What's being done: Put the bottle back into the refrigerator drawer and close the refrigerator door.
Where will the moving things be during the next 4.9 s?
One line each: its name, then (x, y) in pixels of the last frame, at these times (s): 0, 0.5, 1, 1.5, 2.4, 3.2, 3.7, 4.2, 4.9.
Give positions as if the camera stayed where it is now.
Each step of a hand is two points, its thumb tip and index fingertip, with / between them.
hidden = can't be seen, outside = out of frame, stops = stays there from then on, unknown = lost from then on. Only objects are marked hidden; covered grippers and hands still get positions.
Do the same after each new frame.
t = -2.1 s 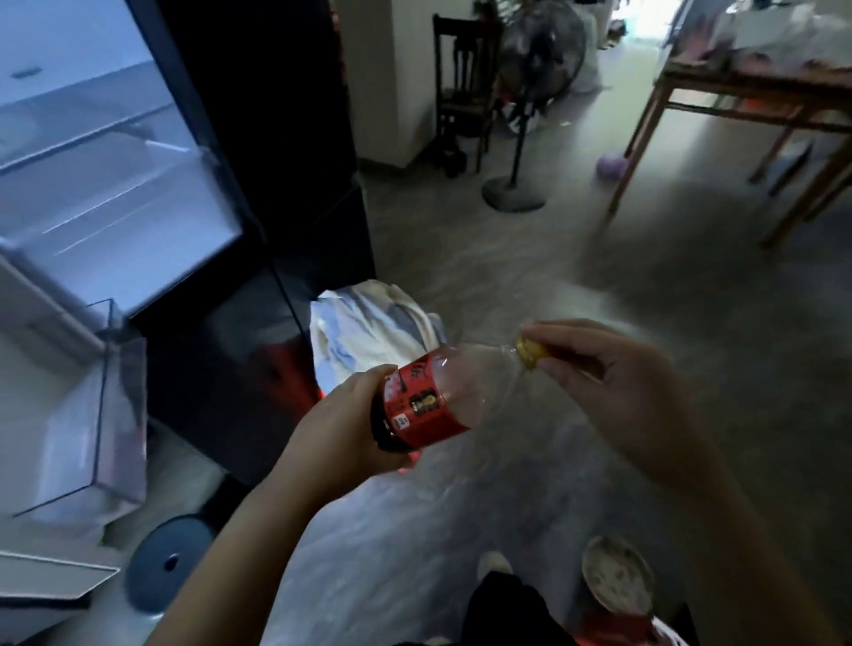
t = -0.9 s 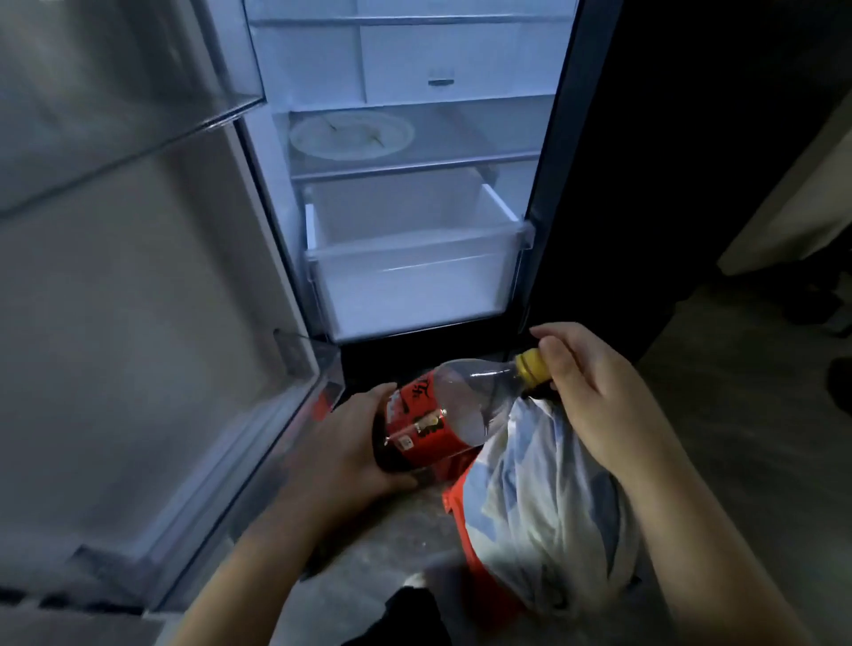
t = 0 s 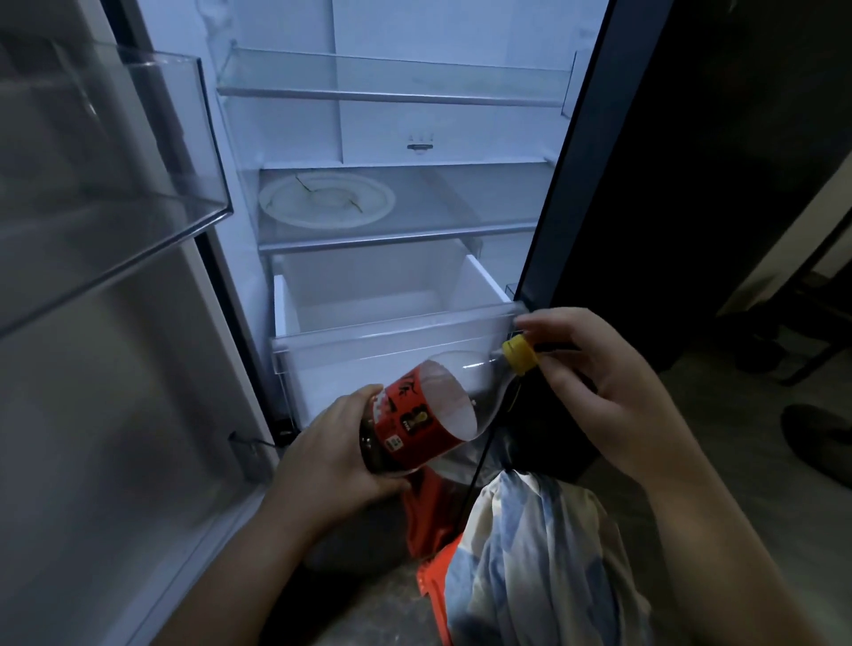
cola bottle with red label and yellow cap: (437, 405) (453, 384) (462, 343) (460, 316) (449, 303) (415, 265) (406, 280) (409, 269) (411, 297)
left hand: (414, 489)/(392, 387) (426, 462)/(416, 361) (425, 414)/(416, 314) (411, 387)/(406, 287) (414, 367)/(406, 275) (380, 309)/(373, 229) (372, 313)/(373, 242) (381, 304)/(377, 241) (385, 274)/(392, 245)
right hand: (536, 357)/(513, 325) (536, 344)/(539, 315) (573, 263)/(577, 306) (576, 243)/(574, 282) (572, 222)/(578, 257) (550, 348)/(555, 329) (525, 375)/(522, 357) (526, 380)/(522, 368) (507, 362)/(505, 354)

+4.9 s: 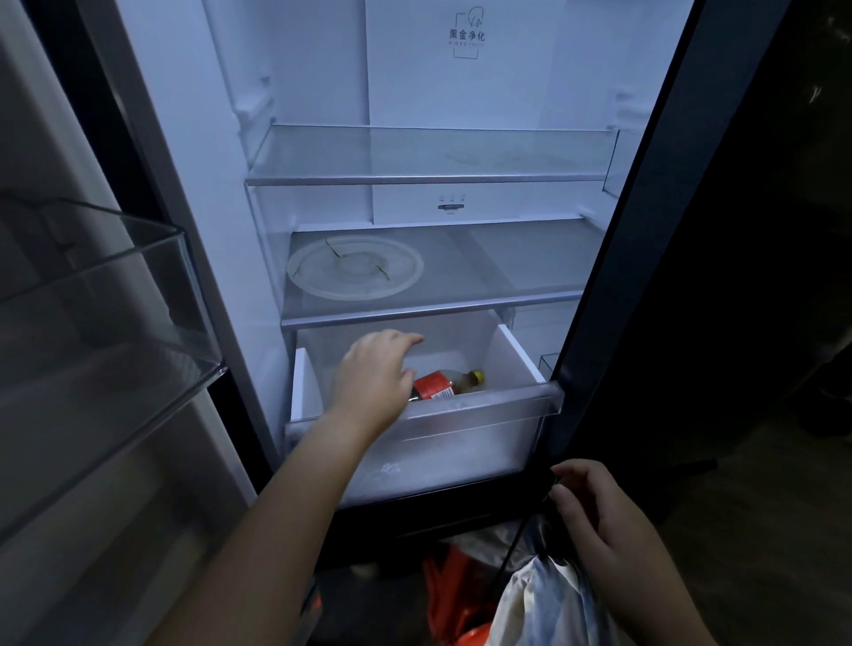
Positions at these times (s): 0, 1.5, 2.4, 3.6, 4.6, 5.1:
translucent refrigerator drawer: (419, 413) (413, 392) (403, 345) (476, 566) stops
dark refrigerator door with clear shelves: (93, 393) (93, 393) (93, 393) outside outside hidden
left hand: (409, 363)/(419, 329) (406, 437)/(378, 379) (388, 372)/(360, 337) outside outside outside
right hand: (547, 487)/(544, 475) (439, 423)/(445, 370) (420, 375)/(436, 340) outside outside outside

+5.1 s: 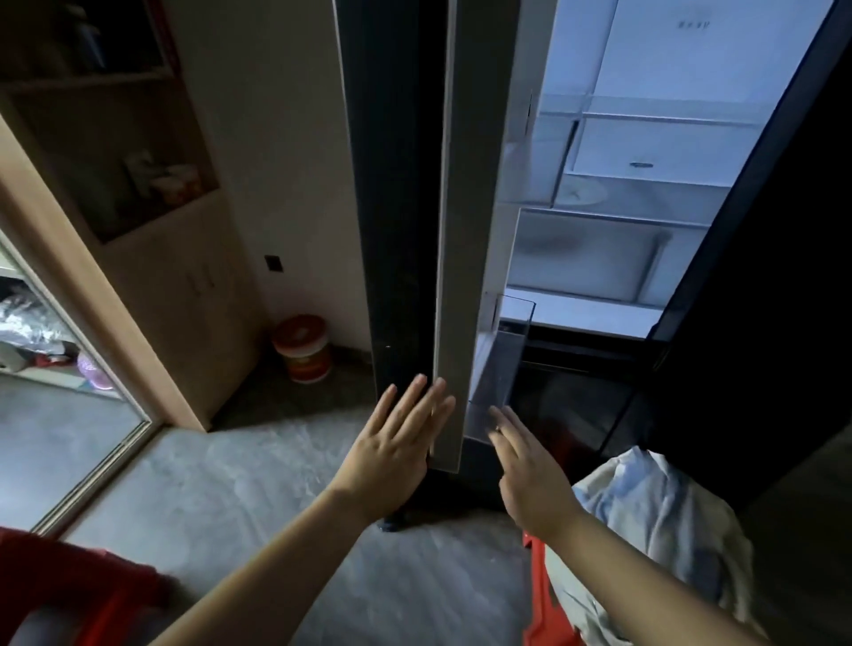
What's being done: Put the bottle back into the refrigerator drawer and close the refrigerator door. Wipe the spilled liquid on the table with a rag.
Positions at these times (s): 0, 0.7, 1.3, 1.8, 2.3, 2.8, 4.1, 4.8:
dark refrigerator door with clear shelves: (446, 233) (562, 242) (605, 221) (631, 175) (623, 148) (601, 128) (591, 124) hidden
left hand: (421, 446)/(446, 395) (467, 423)/(503, 369) (540, 392)/(576, 325) (622, 324)/(651, 241) (616, 289)/(656, 211) (616, 268)/(659, 198) (656, 266)/(668, 200) outside
right hand: (511, 471)/(491, 432) (557, 399)/(555, 346) (656, 341)/(676, 284) (710, 309)/(742, 259) (678, 272)/(712, 219) (665, 259)/(707, 204) (671, 271)/(704, 222) unknown

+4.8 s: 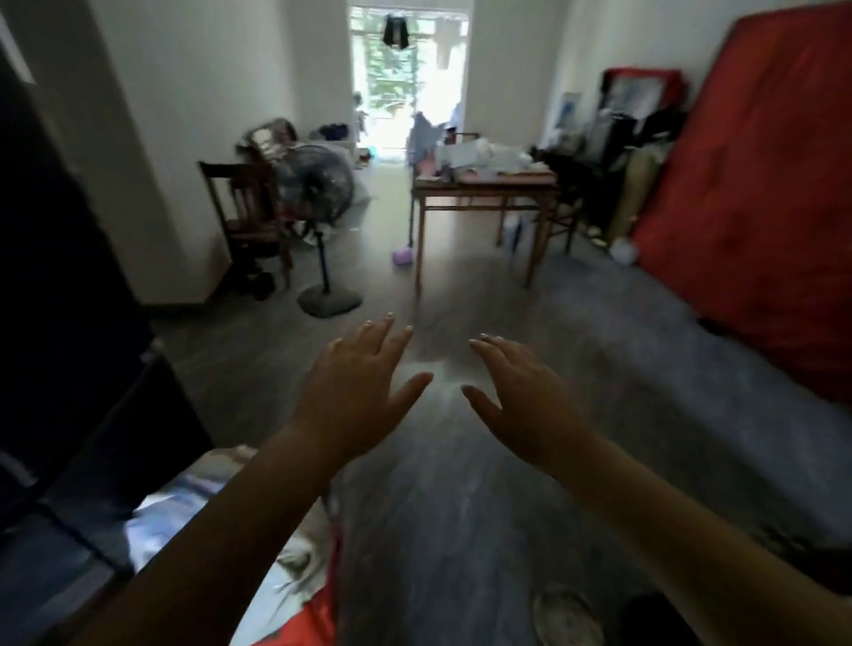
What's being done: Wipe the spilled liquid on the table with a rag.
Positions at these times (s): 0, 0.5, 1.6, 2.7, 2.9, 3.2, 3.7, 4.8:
left hand: (433, 371)/(408, 326) outside outside outside outside outside outside outside
right hand: (462, 385)/(473, 338) outside outside outside outside outside outside unknown

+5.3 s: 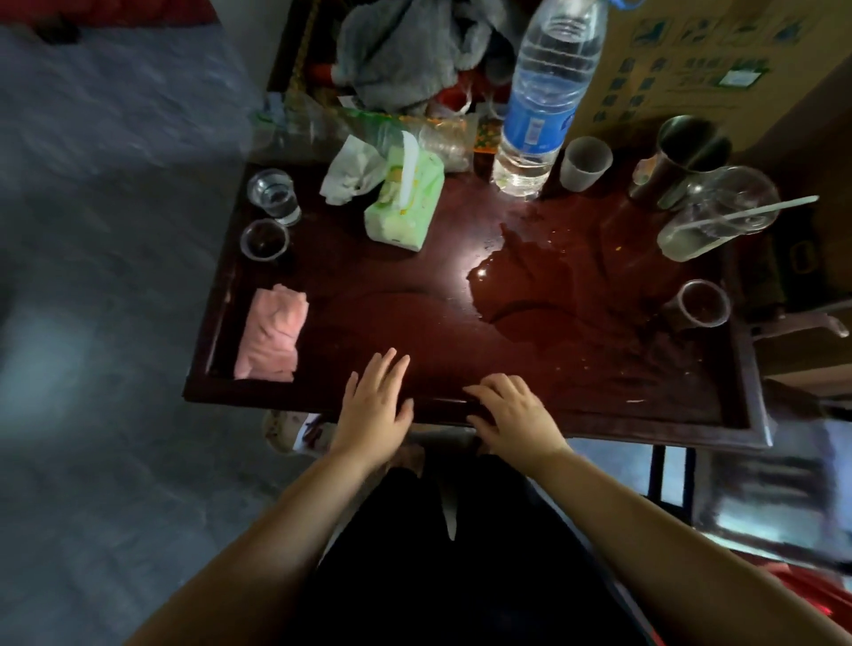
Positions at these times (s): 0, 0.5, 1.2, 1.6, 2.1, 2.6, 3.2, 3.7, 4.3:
pink rag: (272, 333) (272, 329) (337, 330) (414, 324) (441, 281) (468, 240) (485, 235) (480, 264) (509, 233)
left hand: (408, 399)/(404, 355) (281, 352)/(274, 308) (346, 353)/(344, 310) (428, 343)/(425, 301) (460, 288)/(456, 253) (484, 244)/(497, 208) (497, 236)/(518, 209) (492, 260)/(511, 229) (525, 228)/(549, 207)
right hand: (470, 416)/(466, 386) (462, 406)/(464, 387) (457, 407)/(465, 382) (497, 396)/(509, 374) (607, 367)/(642, 359) stops

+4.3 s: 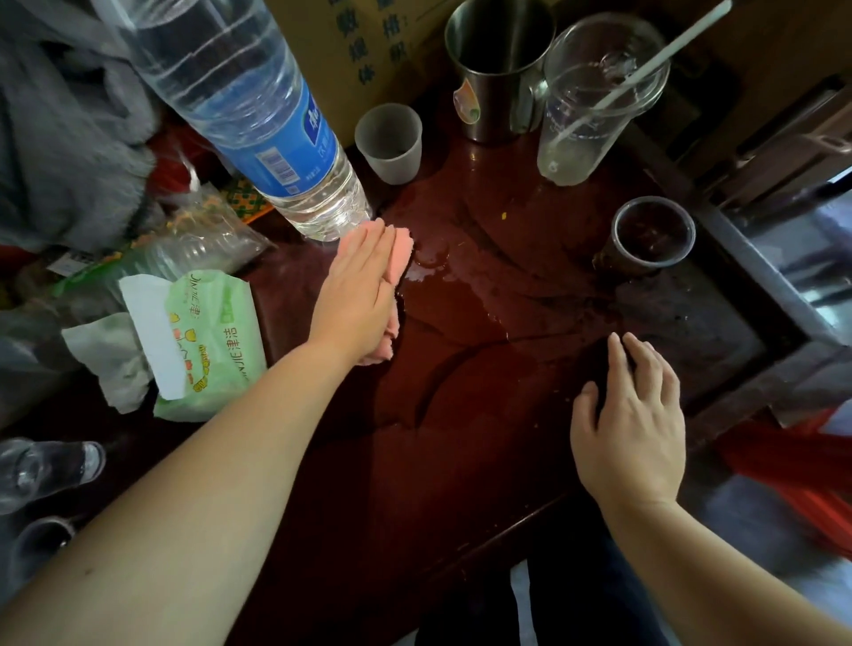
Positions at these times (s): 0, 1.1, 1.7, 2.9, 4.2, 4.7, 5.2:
pink rag: (369, 284) (415, 293) (399, 339) (401, 364) (413, 286) (423, 301) (407, 382)
left hand: (379, 272)/(389, 224) (404, 304)/(446, 256) (415, 352)/(421, 287) (420, 356)/(395, 310) (428, 289)/(446, 251) (431, 309)/(458, 270) (421, 381)/(417, 332)

